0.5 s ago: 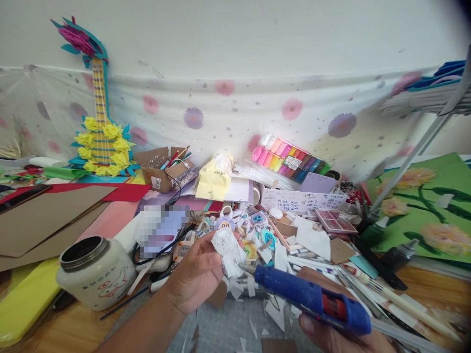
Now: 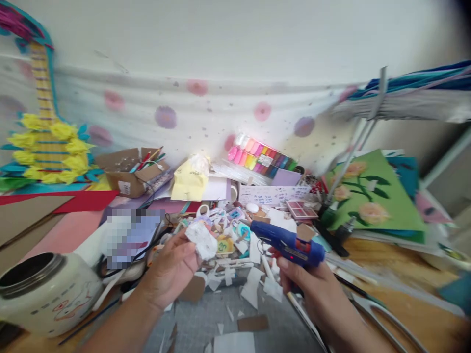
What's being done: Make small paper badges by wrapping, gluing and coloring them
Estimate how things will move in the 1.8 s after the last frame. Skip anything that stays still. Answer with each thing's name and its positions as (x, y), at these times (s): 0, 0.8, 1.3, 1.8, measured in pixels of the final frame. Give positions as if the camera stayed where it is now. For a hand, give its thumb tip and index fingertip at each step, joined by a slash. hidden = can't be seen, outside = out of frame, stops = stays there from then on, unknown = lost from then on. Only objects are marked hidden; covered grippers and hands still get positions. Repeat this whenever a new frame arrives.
blue hot glue gun: (288, 244) (435, 305) (425, 300) (430, 297)
left hand: (198, 241)/(201, 225) (205, 237)/(196, 239) (207, 238)/(204, 219) (210, 239)/(207, 224)
right hand: (279, 260)/(275, 267) (422, 304)/(427, 323) (416, 301)/(419, 308) (423, 304)/(436, 331)

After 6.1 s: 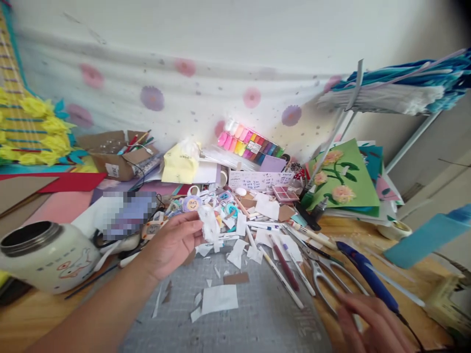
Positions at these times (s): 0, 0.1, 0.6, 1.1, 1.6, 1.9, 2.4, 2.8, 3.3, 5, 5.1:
white paper-wrapped badge: (209, 224) (210, 225) (207, 241) (214, 238) (213, 239) (216, 245) (251, 211) (254, 207) (248, 212) (300, 219) (300, 219)
rounded brown cardboard piece: hidden hidden hidden (189, 248) (189, 248) (189, 248) (189, 248) (189, 248) (189, 248) (194, 256) (195, 258)
left hand: (205, 224)/(213, 217) (205, 226)/(215, 221) (201, 250)/(212, 230) (207, 255)/(211, 224) (201, 248)/(210, 231) (206, 253)/(215, 234) (206, 243)/(208, 250) (187, 253)/(196, 242) (176, 258)/(176, 259) (194, 250)/(207, 241) (195, 251)/(208, 241)

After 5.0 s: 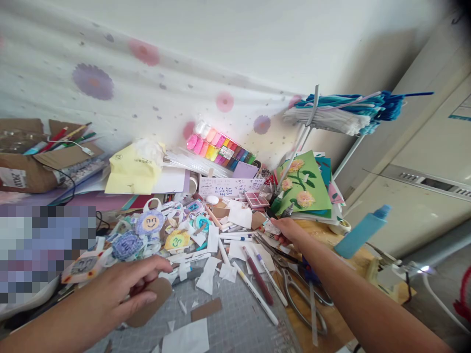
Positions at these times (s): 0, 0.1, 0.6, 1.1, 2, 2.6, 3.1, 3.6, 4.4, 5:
rounded brown cardboard piece: (149, 301) (151, 303) (159, 278) (161, 284) (161, 259) (170, 275) (178, 265) (174, 267) (170, 271) (144, 260)
left hand: (151, 288)/(170, 271) (153, 288)/(172, 271) (160, 267)/(167, 247) (165, 270)/(171, 252) (166, 259)/(159, 272) (164, 286)/(155, 294) (177, 300)/(178, 286) (177, 269)/(176, 276) (174, 270)/(172, 264) (151, 252)/(144, 266)
right hand: (272, 215)/(271, 214) (271, 220)/(270, 219) (212, 257)/(211, 245) (178, 272)/(184, 251) (173, 285)/(189, 241) (179, 272)/(186, 249) (194, 257)/(201, 239) (191, 259)/(198, 242) (189, 262)/(196, 244) (258, 224)/(252, 221)

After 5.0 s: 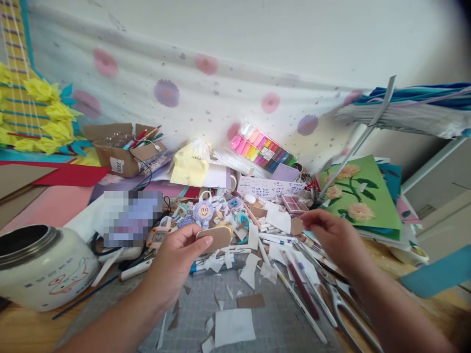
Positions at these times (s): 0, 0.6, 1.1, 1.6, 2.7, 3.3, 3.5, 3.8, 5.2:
rounded brown cardboard piece: (214, 238) (227, 262) (223, 251) (220, 249) (222, 250) (232, 276) (226, 252) (228, 255) (233, 251)
white tissue paper square: (278, 219) (278, 219) (277, 211) (276, 215) (288, 203) (240, 237) (232, 237) (230, 248) (239, 246)
left hand: (213, 234)/(207, 244) (223, 262)/(220, 268) (221, 249)/(216, 258) (219, 248)/(213, 256) (221, 247)/(215, 257) (224, 268)/(213, 270) (221, 248)/(214, 253) (223, 251)/(215, 260) (223, 247)/(218, 253)

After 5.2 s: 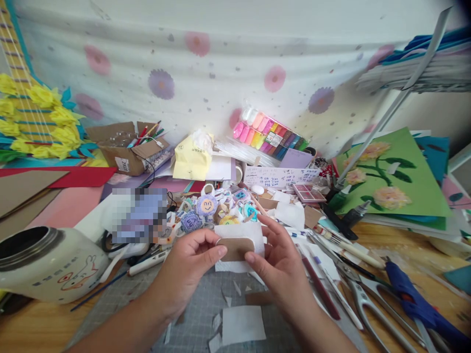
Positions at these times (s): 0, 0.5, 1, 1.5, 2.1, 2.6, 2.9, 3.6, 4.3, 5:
rounded brown cardboard piece: (235, 249) (238, 252) (240, 252) (240, 252) (236, 256) (236, 255) (235, 258) (236, 261) stops
white tissue paper square: (239, 245) (238, 246) (239, 247) (237, 250) (234, 254) (234, 254) (233, 257) (235, 261) (235, 259) (233, 263)
left hand: (225, 245)/(220, 250) (226, 252)/(223, 258) (223, 252)/(220, 248) (227, 250)/(219, 223) (232, 251)/(239, 245) (232, 254)/(236, 252) (232, 261)/(231, 258) unknown
right hand: (248, 255)/(257, 221) (246, 256)/(252, 250) (248, 251)/(256, 253) (248, 249)/(256, 251) (245, 251)/(253, 254) (247, 249)/(253, 252) (245, 252)/(253, 255) (246, 254)/(252, 258) (247, 257)/(253, 258) (246, 261)/(252, 228)

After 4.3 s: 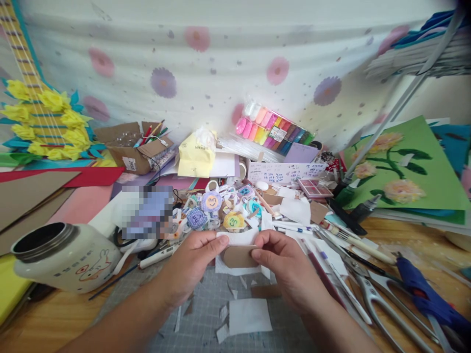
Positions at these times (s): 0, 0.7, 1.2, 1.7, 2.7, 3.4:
blue hot glue gun: (425, 292) (425, 292) (425, 292) (425, 292) outside outside
rounded brown cardboard piece: (241, 256) (238, 256) (242, 250) (238, 239) (225, 232) (225, 233)
white tissue paper square: (239, 253) (237, 257) (240, 250) (236, 239) (222, 233) (221, 234)
left hand: (231, 237)/(232, 255) (233, 254)/(234, 257) (235, 250)/(235, 239) (238, 236)/(238, 226) (232, 224)/(224, 213) (233, 237)/(222, 215)
right hand: (251, 252)/(257, 252) (250, 255)/(256, 223) (252, 250)/(256, 226) (251, 246)/(257, 229) outside (398, 302)/(382, 279)

